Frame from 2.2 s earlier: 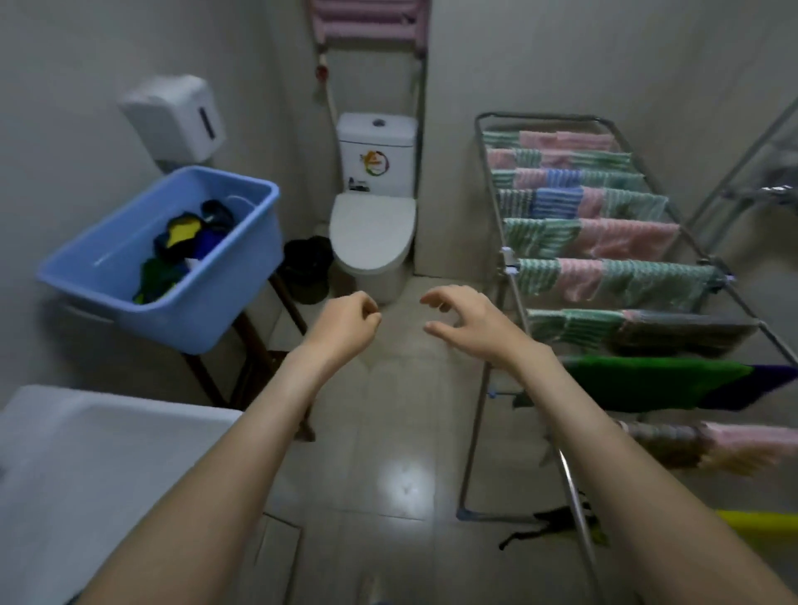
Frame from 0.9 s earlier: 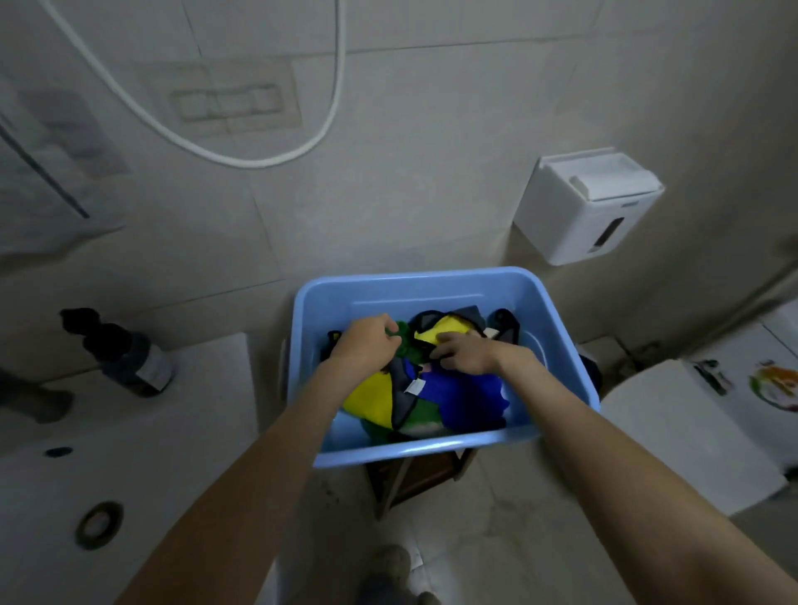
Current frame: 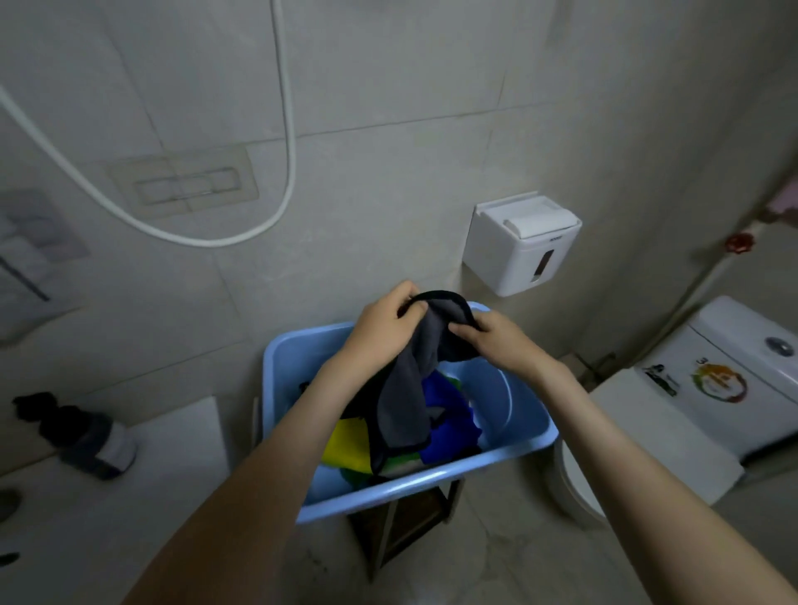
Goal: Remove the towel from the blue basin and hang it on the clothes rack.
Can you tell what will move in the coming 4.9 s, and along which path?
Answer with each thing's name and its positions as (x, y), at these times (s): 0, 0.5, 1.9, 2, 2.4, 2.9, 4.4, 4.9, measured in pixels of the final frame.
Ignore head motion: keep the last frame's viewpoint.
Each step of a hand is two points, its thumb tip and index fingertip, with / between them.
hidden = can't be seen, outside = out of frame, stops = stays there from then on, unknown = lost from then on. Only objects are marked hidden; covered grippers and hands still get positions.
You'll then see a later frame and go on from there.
left hand: (421, 303)/(417, 312) (401, 301)/(409, 305) unknown
right hand: (451, 327)/(441, 323) (447, 368)/(443, 371) unknown

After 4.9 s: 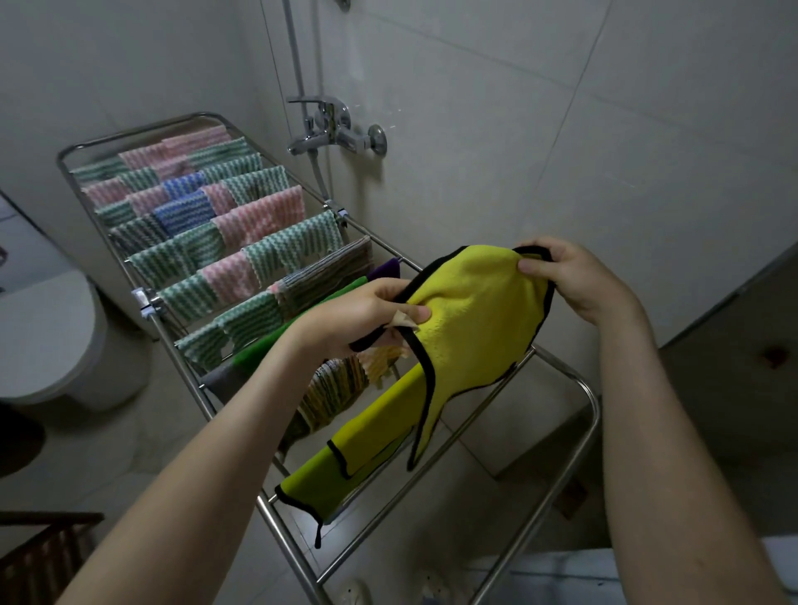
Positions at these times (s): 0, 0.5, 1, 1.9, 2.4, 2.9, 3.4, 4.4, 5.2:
yellow and gray towel with black trim: (474, 322) (449, 341) (441, 375) (433, 399) (430, 391) (427, 394) (460, 360) stops
left hand: (436, 316)/(437, 317) (414, 352)/(423, 328) (389, 367)/(385, 369) (399, 377)/(395, 383) (392, 364)/(388, 373) (415, 378)/(410, 370) (250, 363)/(254, 360) outside outside
right hand: (515, 265)/(506, 255) (495, 302)/(486, 290) (484, 290)/(488, 303) (483, 309)/(484, 306) (486, 308)/(485, 302) (437, 325)/(443, 340) (276, 335)/(286, 330) outside outside

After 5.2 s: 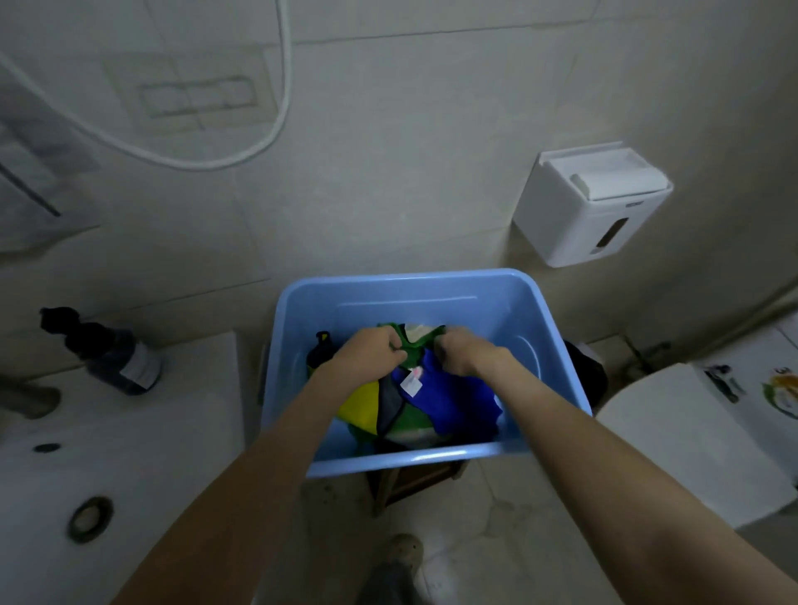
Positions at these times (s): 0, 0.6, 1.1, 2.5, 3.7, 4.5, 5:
blue towel: (451, 398) (453, 394) (468, 357) outside hidden hidden hidden
left hand: (404, 351)/(397, 351) (423, 357)/(417, 334) (439, 311)/(438, 322) (789, 604)/outside unknown
right hand: (443, 360)/(443, 357) (449, 359)/(443, 357) (499, 293)/(508, 292) outside unknown

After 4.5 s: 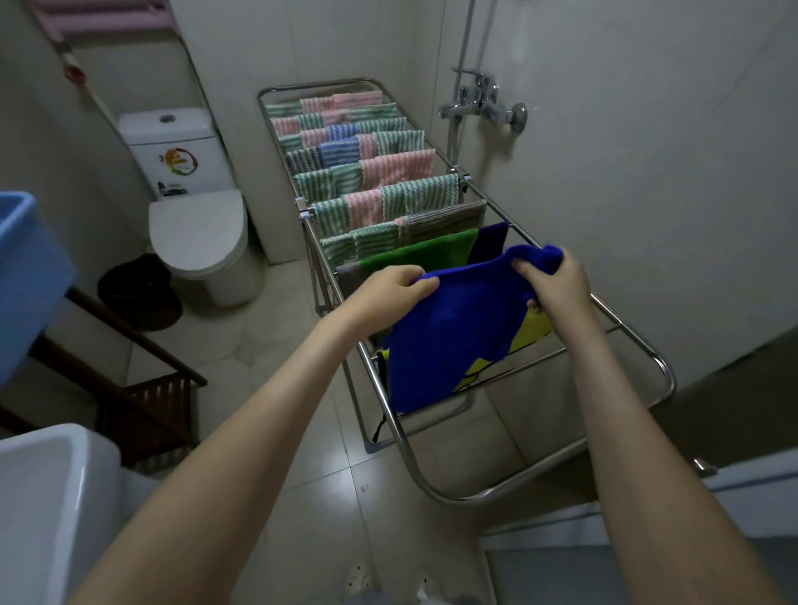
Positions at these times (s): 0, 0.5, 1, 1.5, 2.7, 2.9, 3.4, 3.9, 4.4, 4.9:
blue towel: (458, 324) (470, 377) (492, 395) (479, 396) (476, 400) (475, 401) (474, 397) hidden hidden hidden
left hand: (438, 275)/(434, 301) (450, 358)/(447, 370) (470, 398)/(465, 399) (440, 396)/(436, 395) (429, 416)/(423, 407) (434, 408)/(424, 403) (359, 324)/(355, 332) (114, 270)/(114, 276) outside outside
right hand: (515, 258)/(533, 251) (523, 324)/(531, 338) (529, 406)/(547, 383) (546, 360)/(543, 366) (516, 372)/(506, 370) (502, 388)/(493, 374) (375, 332)/(371, 309) (156, 270)/(154, 252) outside outside

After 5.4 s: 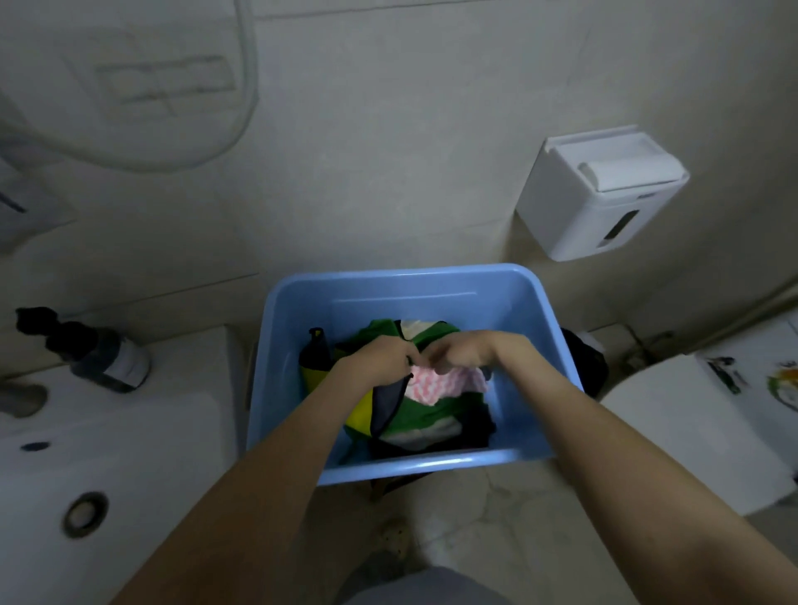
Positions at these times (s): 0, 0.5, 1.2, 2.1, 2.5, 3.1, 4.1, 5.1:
small pink and white zigzag towel: (443, 383) (428, 388) (430, 364) outside outside hidden hidden hidden
left hand: (405, 364)/(419, 361) (411, 383)/(394, 386) (430, 328)/(443, 323) (489, 533)/(516, 539) outside unknown
right hand: (442, 363)/(424, 354) (434, 374)/(437, 377) (466, 338)/(453, 310) outside outside unknown

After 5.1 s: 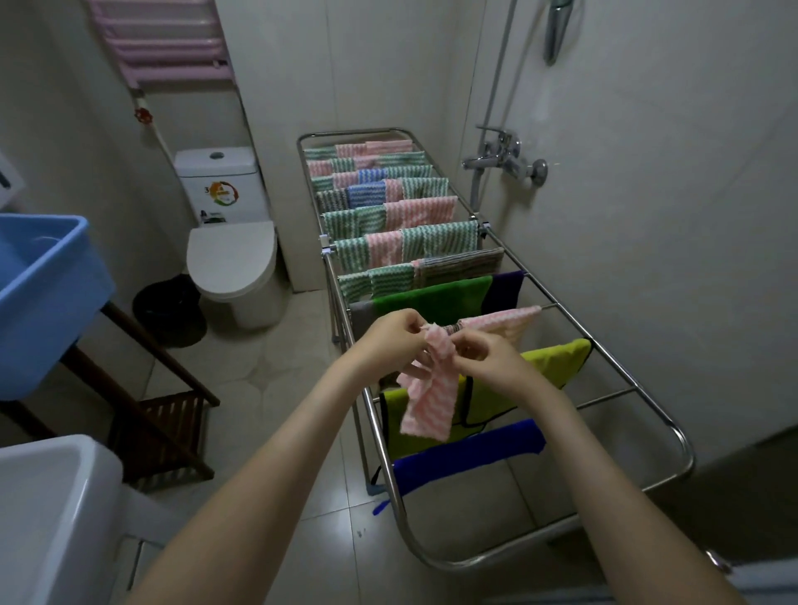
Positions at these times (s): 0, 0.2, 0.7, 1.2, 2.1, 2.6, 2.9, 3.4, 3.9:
small pink and white zigzag towel: (431, 384) (447, 368) (443, 379) (496, 369) (516, 437) (526, 434) (529, 432) (508, 437) (531, 412)
left hand: (428, 336)/(429, 338) (419, 337)/(422, 344) (424, 349)/(429, 367) (461, 365)/(469, 361) (484, 441)/(481, 449) (471, 459)/(477, 433) (479, 437)/(476, 433) (483, 429)/(482, 435) (318, 339)/(319, 339)
right hand: (444, 358)/(437, 353) (464, 345)/(454, 349) (460, 374)/(456, 359) (532, 368)/(510, 347) (535, 422)/(543, 424) (559, 398)/(565, 406) (543, 400)/(556, 391) (515, 411)/(516, 418) (338, 335)/(338, 332)

